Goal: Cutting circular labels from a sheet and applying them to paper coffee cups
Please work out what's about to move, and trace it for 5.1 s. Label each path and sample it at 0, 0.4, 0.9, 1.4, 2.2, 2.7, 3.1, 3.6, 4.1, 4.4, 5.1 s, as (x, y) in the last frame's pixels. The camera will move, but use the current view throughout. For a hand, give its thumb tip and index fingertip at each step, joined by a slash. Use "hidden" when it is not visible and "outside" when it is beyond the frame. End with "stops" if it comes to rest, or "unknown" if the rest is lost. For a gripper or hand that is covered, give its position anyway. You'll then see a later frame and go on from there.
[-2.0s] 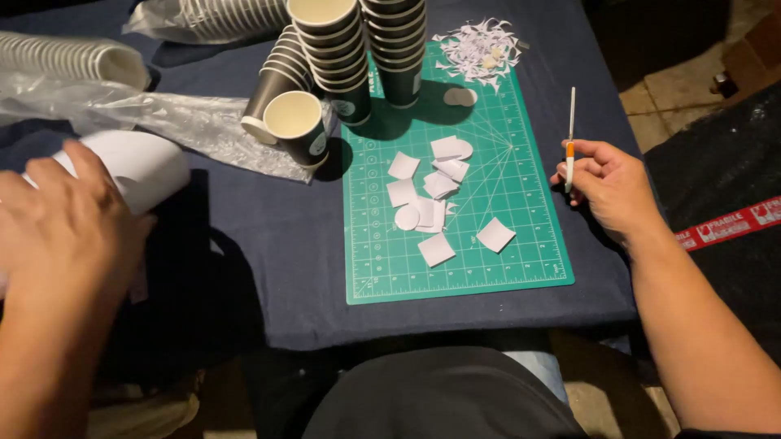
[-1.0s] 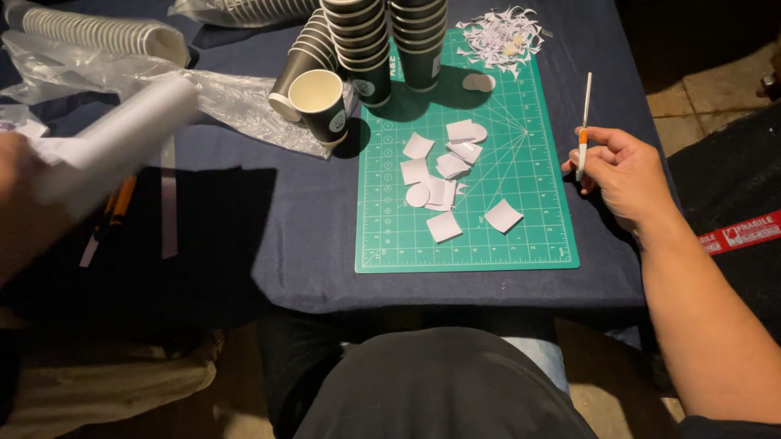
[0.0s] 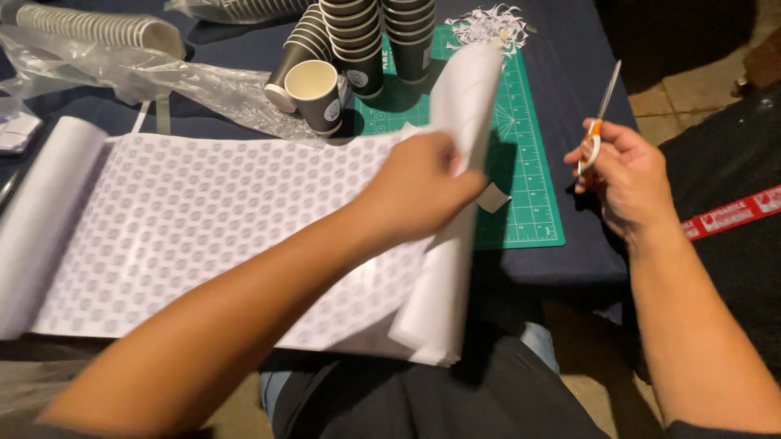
orange and white scissors: (596, 127) (606, 166) (674, 206) (599, 253) (726, 237) (699, 240) (702, 240) (704, 241) (692, 242) (688, 241) (747, 242)
rolled sheet of printed labels: (244, 219) (369, 193) (413, 193) (411, 189) (469, 194) (474, 194) (475, 191) (474, 193) (473, 191) (470, 190) (472, 207)
small square label cutout: hidden hidden hidden hidden (169, 240) (169, 240) (170, 216) (159, 214) (157, 209) hidden hidden
left hand: (474, 175)/(443, 182) (541, 127)/(522, 137) (516, 153)/(495, 132) (528, 155)/(516, 149) (331, 97)/(303, 60) (190, 160)/(184, 139) (197, 221)/(186, 207) (192, 213)/(170, 212) (188, 200)/(164, 202) (182, 206)/(155, 219) (526, 114)/(486, 106)
right hand: (582, 143)/(584, 128) (593, 184)/(598, 161) (640, 219)/(671, 188) (580, 247)/(606, 218) (700, 217)/(699, 226) (701, 233)/(690, 242) (693, 269)/(679, 233) (699, 272)/(687, 245) (672, 271)/(666, 206) (666, 266)/(654, 203) (709, 222)/(731, 235)

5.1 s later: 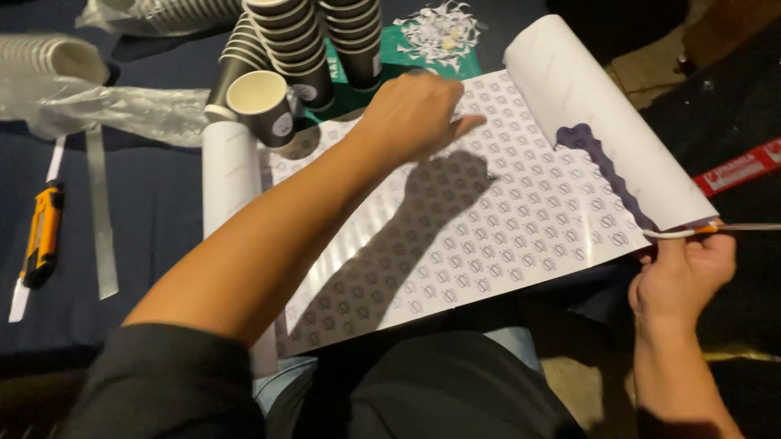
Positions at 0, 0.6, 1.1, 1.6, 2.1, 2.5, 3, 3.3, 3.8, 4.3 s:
orange and white scissors: (705, 228) (707, 229) (740, 207) (727, 240) (755, 268) (670, 278) (692, 283) (665, 285) (569, 371) (549, 347)
rolled sheet of printed labels: (439, 213) (435, 210) (427, 207) (395, 220) (404, 214) (363, 225) (374, 214) (369, 220) (348, 223) (348, 220)
left hand: (482, 119)/(440, 113) (446, 108)/(432, 69) (257, 257)/(199, 193) (199, 262)/(158, 201) (227, 229)/(195, 168) (498, 317)/(505, 253) (520, 314)/(546, 273) (526, 294)/(528, 269) (528, 303)/(528, 270) (533, 298)/(547, 247)
right hand: (669, 211)/(690, 222) (678, 212)/(702, 211) (705, 201)/(737, 185) (689, 222)/(720, 222) (709, 253)/(741, 249) (629, 270)/(654, 264) (649, 280)/(670, 267) (634, 281)/(643, 271) (550, 392)/(544, 363) (538, 360)/(527, 341)

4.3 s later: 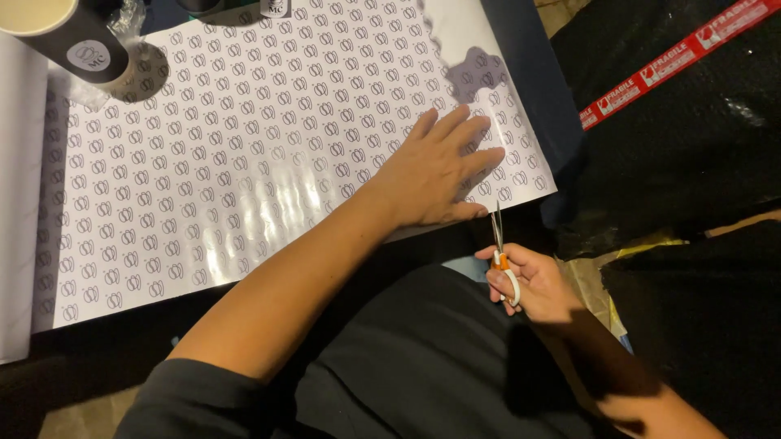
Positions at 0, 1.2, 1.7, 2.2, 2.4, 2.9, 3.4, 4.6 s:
orange and white scissors: (502, 260) (499, 252) (495, 250) (494, 251) (495, 251) (496, 249) (584, 241) (607, 171)
rolled sheet of printed labels: (275, 146) (278, 141) (275, 143) (272, 143) (272, 146) (258, 153) (248, 153) (278, 145)
left hand: (485, 212)/(498, 157) (485, 218)/(504, 146) (483, 217)/(496, 145) (470, 226)/(487, 154) (461, 212)/(471, 181) (462, 220)/(467, 190) (470, 225)/(454, 198) (436, 215)/(438, 195)
right hand: (492, 274)/(481, 258) (485, 260)/(475, 248) (480, 258)/(472, 252) (480, 261)/(474, 249) (481, 259)/(474, 251) (480, 258)/(475, 252) (554, 261)/(560, 223) (567, 164)/(590, 143)

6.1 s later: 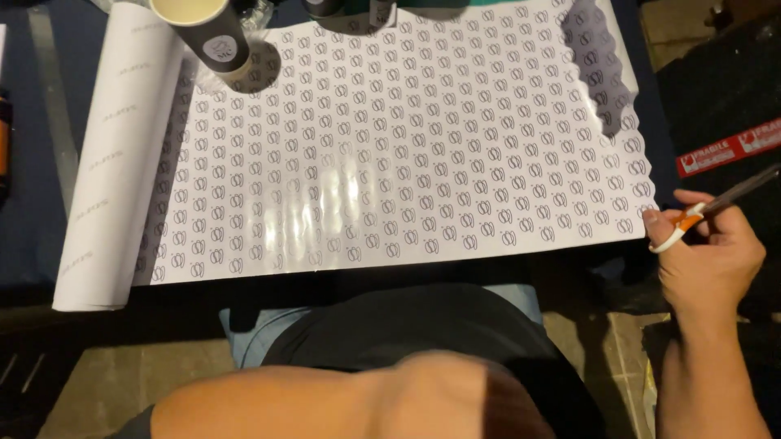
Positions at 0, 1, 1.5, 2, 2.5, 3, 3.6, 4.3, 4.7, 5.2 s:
orange and white scissors: (689, 219) (643, 305) (565, 290) (568, 280) (570, 277) (570, 273) (570, 273) (570, 270) (572, 270) (582, 267)
rolled sheet of printed labels: (366, 146) (379, 153) (375, 144) (366, 145) (364, 146) (360, 149) (355, 152) (351, 156) stops
left hand: outside (541, 245)/(549, 230) (547, 252)/(543, 235) (551, 256)/(544, 232) (548, 255)/(544, 232) (547, 256)/(541, 235) (545, 259)/(538, 235) (549, 266)/(538, 236) (554, 271)/(538, 237) (561, 246)/(543, 224)
right hand: (651, 208)/(676, 196) (600, 297)/(611, 277) (537, 296)/(541, 282) (540, 288)/(542, 272) (539, 284)/(539, 269) (541, 281)/(539, 270) (544, 278)/(545, 280) (543, 277)/(548, 281) (546, 276)/(553, 282) (551, 273)/(553, 273)

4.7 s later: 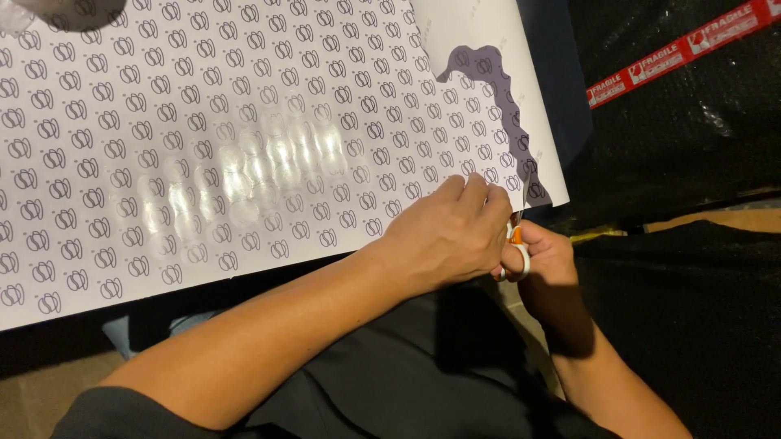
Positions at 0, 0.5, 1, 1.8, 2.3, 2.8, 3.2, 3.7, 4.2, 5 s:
orange and white scissors: (516, 233) (526, 230) (525, 229) (522, 231) (527, 230) (532, 231) (534, 230) (538, 227) (543, 228) (536, 228)
rolled sheet of printed labels: (256, 128) (251, 128) (285, 116) (295, 119) stops
left hand: (509, 245)/(488, 207) (515, 217)/(494, 193) (550, 122)/(577, 70) (552, 105)/(593, 45) (554, 104)/(594, 44) (555, 104)/(594, 45) (555, 105)/(593, 46) (554, 107)/(594, 47) (559, 108)/(598, 48) (577, 80)/(579, 64)
right hand: (493, 242)/(498, 247) (497, 239)/(498, 237) (501, 242)/(492, 234) (498, 244)/(499, 238) (503, 242)/(501, 233) (512, 251)/(506, 233) (517, 255)/(508, 232) (525, 252)/(512, 228) (530, 250)/(517, 228) (539, 253)/(522, 231)

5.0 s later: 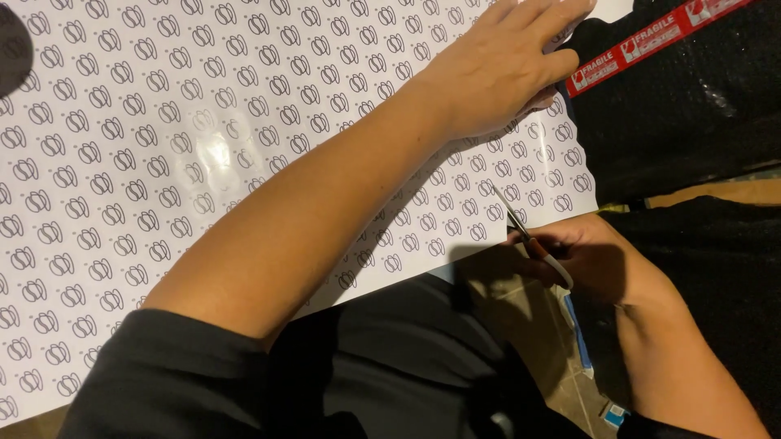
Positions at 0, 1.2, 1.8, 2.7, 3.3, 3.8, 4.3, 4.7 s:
orange and white scissors: (527, 240) (524, 235) (518, 237) (512, 243) (509, 241) (509, 243) (504, 245) (499, 246)
right hand: (532, 267)/(513, 243) (520, 253)/(510, 239) (511, 264)/(504, 246) (491, 262)/(517, 269) (489, 262)/(508, 261) (477, 257)/(496, 281) stops

